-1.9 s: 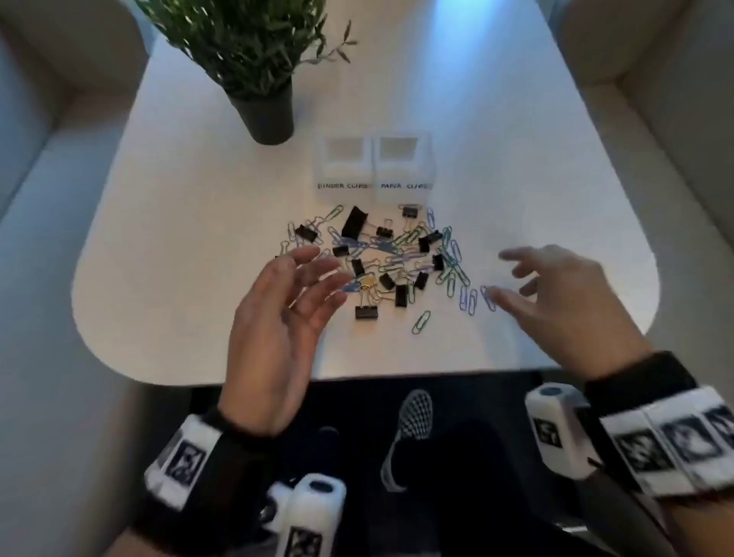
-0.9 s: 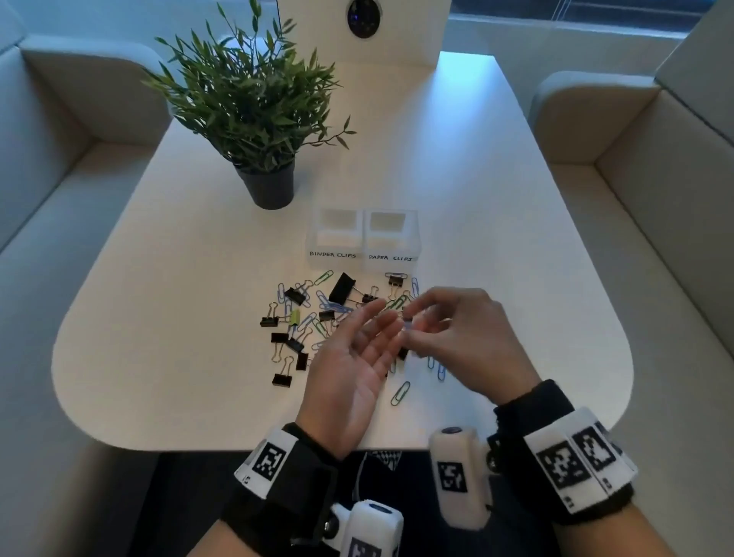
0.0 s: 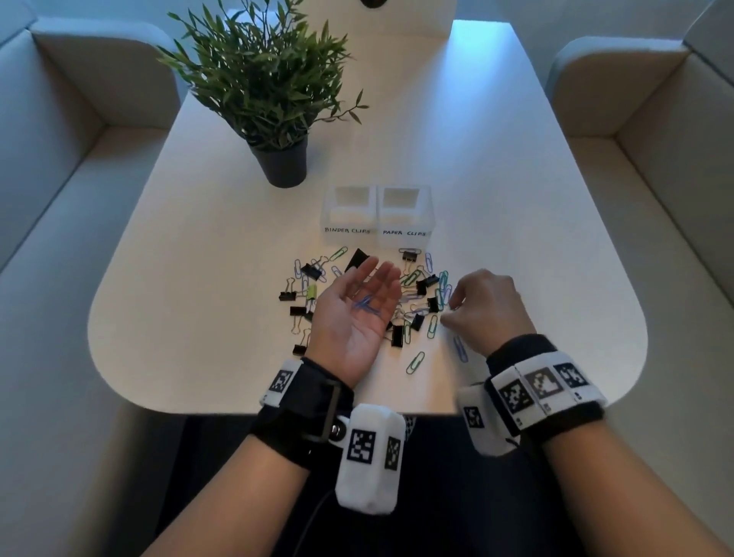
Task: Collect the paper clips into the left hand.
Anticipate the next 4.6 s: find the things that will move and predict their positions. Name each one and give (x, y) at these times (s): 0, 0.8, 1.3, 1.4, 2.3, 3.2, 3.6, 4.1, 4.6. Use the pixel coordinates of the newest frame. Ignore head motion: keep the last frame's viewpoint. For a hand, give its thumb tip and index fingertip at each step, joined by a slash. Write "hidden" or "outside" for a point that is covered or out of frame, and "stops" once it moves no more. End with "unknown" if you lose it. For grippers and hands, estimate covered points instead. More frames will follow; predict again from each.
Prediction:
bunch of blue and green paper clips: (366, 304) (366, 303) (362, 306) (362, 307) (372, 294) (369, 292) (377, 291) (370, 295) (382, 298)
right hand: (450, 314)/(454, 315) (451, 356)/(450, 334) (448, 278)/(446, 269) (442, 283)/(445, 265) (437, 291)/(448, 274) (444, 274)/(448, 275) (432, 247)/(427, 238) (447, 271)/(437, 276) (403, 272)/(403, 270)

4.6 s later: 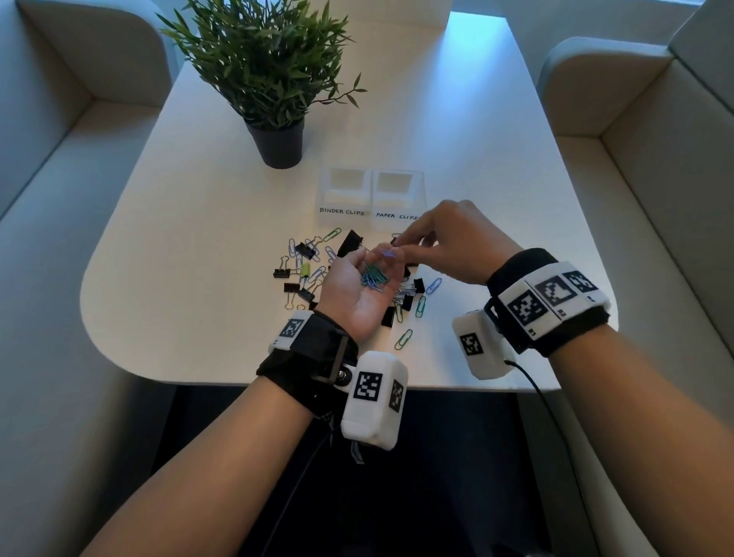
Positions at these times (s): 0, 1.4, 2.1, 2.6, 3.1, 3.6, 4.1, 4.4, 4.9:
bunch of blue and green paper clips: (374, 277) (368, 278) (347, 271) (346, 273) (352, 274) (365, 278) (339, 268) (347, 275) (344, 274)
green paper clip: (421, 306) (421, 306) (421, 306) (395, 313) hidden hidden hidden hidden hidden
small black binder clip: (407, 302) (407, 302) (424, 284) hidden hidden hidden (444, 278) hidden hidden
left hand: (365, 247)/(386, 245) (367, 254)/(385, 253) (340, 247)/(361, 243) (340, 248)/(361, 245) (347, 249)/(367, 246) (358, 250)/(380, 248) (333, 245)/(352, 242) (343, 250)/(362, 249) (338, 249)/(358, 246)
right hand: (395, 251)/(395, 250) (403, 263)/(403, 265) (425, 291)/(415, 276) (393, 317)/(385, 297) (404, 303)/(404, 305) (379, 250)/(376, 253) (408, 343)/(403, 337) (412, 297)/(412, 300) (413, 278)/(398, 265)

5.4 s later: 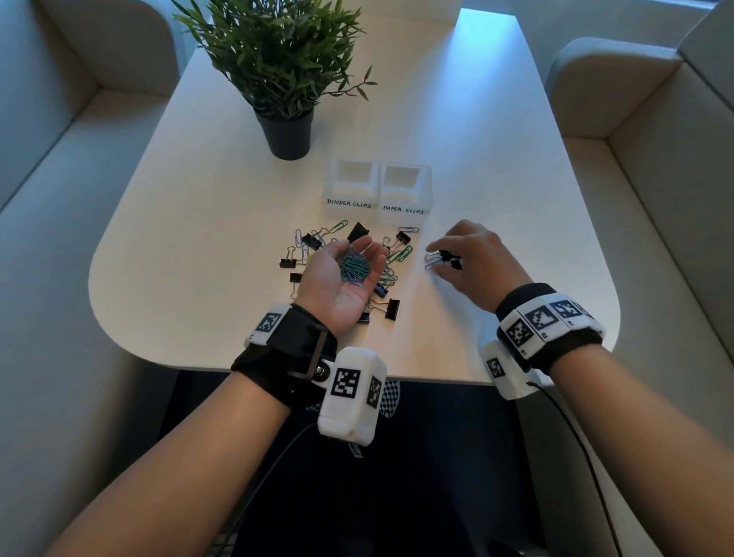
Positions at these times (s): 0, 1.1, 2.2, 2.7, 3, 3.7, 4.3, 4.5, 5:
bunch of blue and green paper clips: (354, 268) (347, 264) (355, 266) (351, 266) (337, 266) (348, 267) (328, 264) (332, 264) (342, 263)
left hand: (348, 242)/(370, 240) (344, 237)/(365, 236) (357, 244)/(363, 244) (350, 245)/(364, 241) (340, 244)/(354, 240) (342, 242)/(357, 238) (323, 243)/(337, 238) (327, 244)/(339, 239) (332, 241)/(349, 238)
right hand: (435, 265)/(428, 252) (404, 252)/(399, 258) (415, 262)/(411, 268) (415, 228)/(406, 219) (422, 239)/(409, 236) (365, 244)/(359, 242) (383, 263)/(382, 263) (390, 263)/(393, 265) (371, 240)/(375, 234)

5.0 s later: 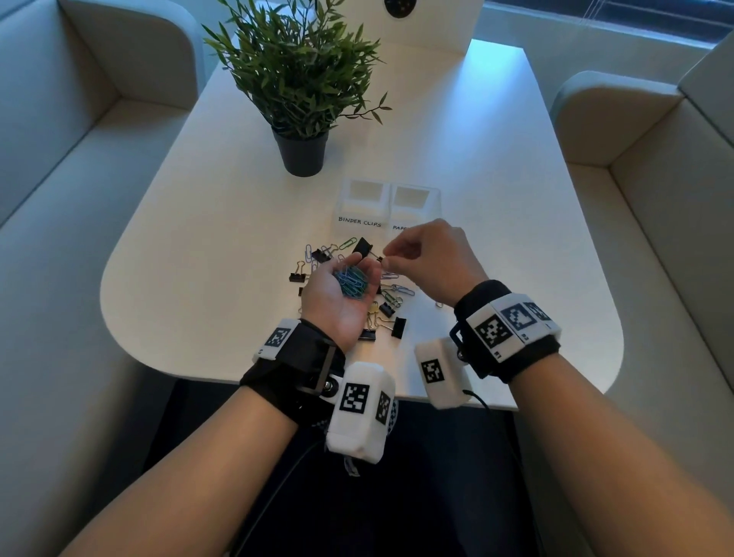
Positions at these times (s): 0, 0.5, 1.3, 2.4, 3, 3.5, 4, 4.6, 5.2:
bunch of blue and green paper clips: (351, 280) (346, 281) (344, 279) (323, 275) (318, 277) (320, 276) (323, 274) (325, 275) (309, 271)
left hand: (341, 258)/(359, 256) (334, 257)/(356, 254) (339, 254)/(353, 253) (315, 253)/(331, 247) (314, 254)/(323, 250) (315, 253)/(326, 249) (319, 250)/(330, 245) (321, 251)/(333, 247) (299, 250)/(315, 243)
right hand: (381, 259)/(385, 253) (395, 292)/(397, 287) (371, 248)/(368, 246) (386, 263)/(383, 269) (370, 263)/(358, 261) (383, 267)/(376, 266) (377, 265)/(369, 258) (368, 257)/(365, 254) (369, 270)/(359, 275)

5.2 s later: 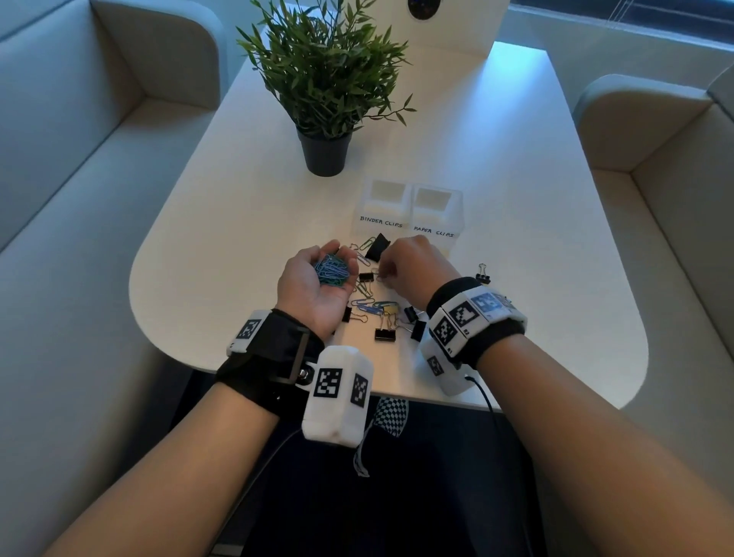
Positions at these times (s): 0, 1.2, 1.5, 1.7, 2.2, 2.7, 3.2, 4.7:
bunch of blue and green paper clips: (331, 270) (344, 276) (342, 276) (344, 277) (347, 274) (350, 280) (341, 276) (322, 277)
left hand: (322, 249)/(338, 242) (338, 254)/(352, 248) (336, 252)/(351, 247) (339, 253)/(353, 247) (338, 250)/(354, 245) (347, 254)/(359, 251) (334, 252)/(347, 250) (313, 254)/(331, 250)
right hand: (389, 270)/(379, 275) (399, 284)/(401, 279) (394, 294)/(400, 285) (399, 288)/(396, 283) (392, 295)/(401, 285) (370, 266)/(373, 258) (388, 322)/(382, 319) (366, 310)/(369, 303)

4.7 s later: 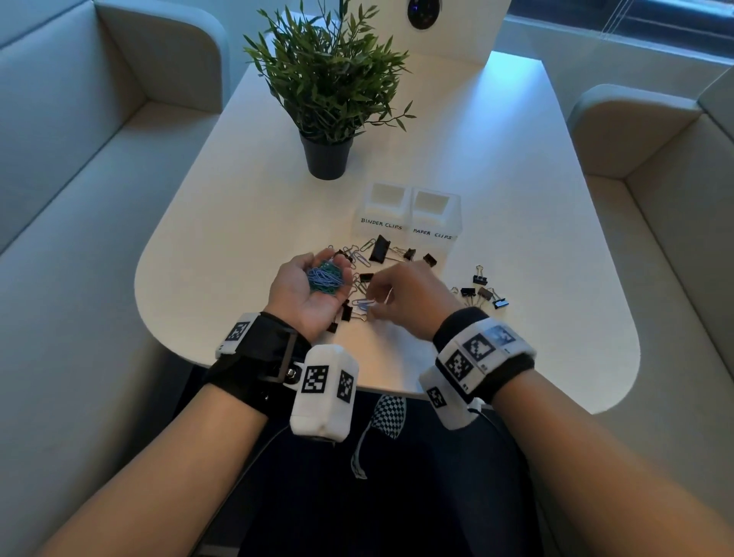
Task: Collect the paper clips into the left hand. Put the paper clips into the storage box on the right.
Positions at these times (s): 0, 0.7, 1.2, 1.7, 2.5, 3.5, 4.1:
bunch of blue and green paper clips: (325, 277) (324, 276) (332, 277) (325, 278) (330, 278) (372, 217) hidden
left hand: (316, 255)/(334, 250) (315, 252)/(334, 246) (327, 254)/(345, 250) (313, 254)/(335, 250) (321, 253)/(340, 250) (362, 192)/(378, 205) (453, 159)/(461, 180)
right hand: (367, 309)/(370, 303) (382, 318)/(384, 304) (374, 269)/(373, 265) (374, 290)/(359, 280) (381, 293)/(380, 299) (420, 245)/(425, 265) (443, 247)/(442, 254)

